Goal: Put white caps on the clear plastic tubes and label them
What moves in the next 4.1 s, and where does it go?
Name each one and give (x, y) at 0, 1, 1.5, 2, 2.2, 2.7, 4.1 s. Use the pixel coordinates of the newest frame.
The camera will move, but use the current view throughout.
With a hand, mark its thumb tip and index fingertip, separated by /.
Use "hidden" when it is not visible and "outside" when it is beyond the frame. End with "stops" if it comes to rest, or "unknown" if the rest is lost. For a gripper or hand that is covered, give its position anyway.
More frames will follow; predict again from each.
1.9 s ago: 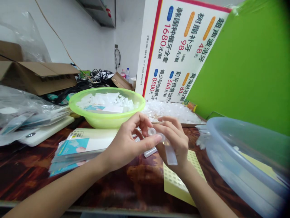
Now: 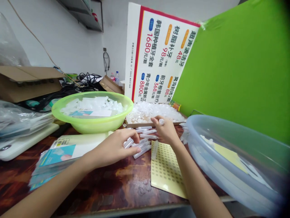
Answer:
clear plastic tube with white cap: (160, 122) (149, 131) (147, 133) (148, 133) (151, 132) (150, 121) (147, 127)
teal and white packaging bag: (72, 151) (72, 151) (74, 151) (79, 149) (89, 141) hidden hidden
left hand: (140, 149)/(138, 147) (110, 137)/(109, 136) (107, 155)/(106, 145) (113, 143)/(112, 143) (117, 125)/(116, 130) (127, 132)/(127, 126) (120, 132)/(132, 121)
right hand: (152, 119)/(153, 124) (151, 133)/(148, 134) (149, 134)/(145, 135) (151, 135)/(149, 135) (151, 134)/(151, 135) (145, 124)/(147, 120) (146, 131)/(149, 126)

